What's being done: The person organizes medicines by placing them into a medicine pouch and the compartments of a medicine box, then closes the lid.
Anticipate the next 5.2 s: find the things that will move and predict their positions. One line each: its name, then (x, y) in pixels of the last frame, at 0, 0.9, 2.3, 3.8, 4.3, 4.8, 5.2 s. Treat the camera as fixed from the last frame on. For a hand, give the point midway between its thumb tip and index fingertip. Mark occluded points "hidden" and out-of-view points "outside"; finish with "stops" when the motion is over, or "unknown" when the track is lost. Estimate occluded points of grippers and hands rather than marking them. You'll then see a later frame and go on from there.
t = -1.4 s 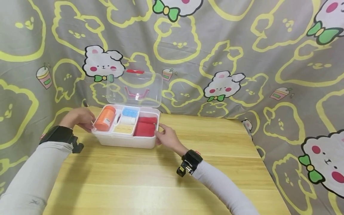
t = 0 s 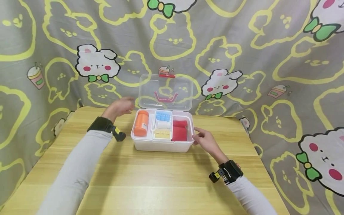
left hand: (133, 103) (142, 94) (135, 101) (154, 126) (156, 133) (148, 131) (149, 131)
right hand: (194, 132) (194, 132) (176, 115) (178, 132) (175, 135) stops

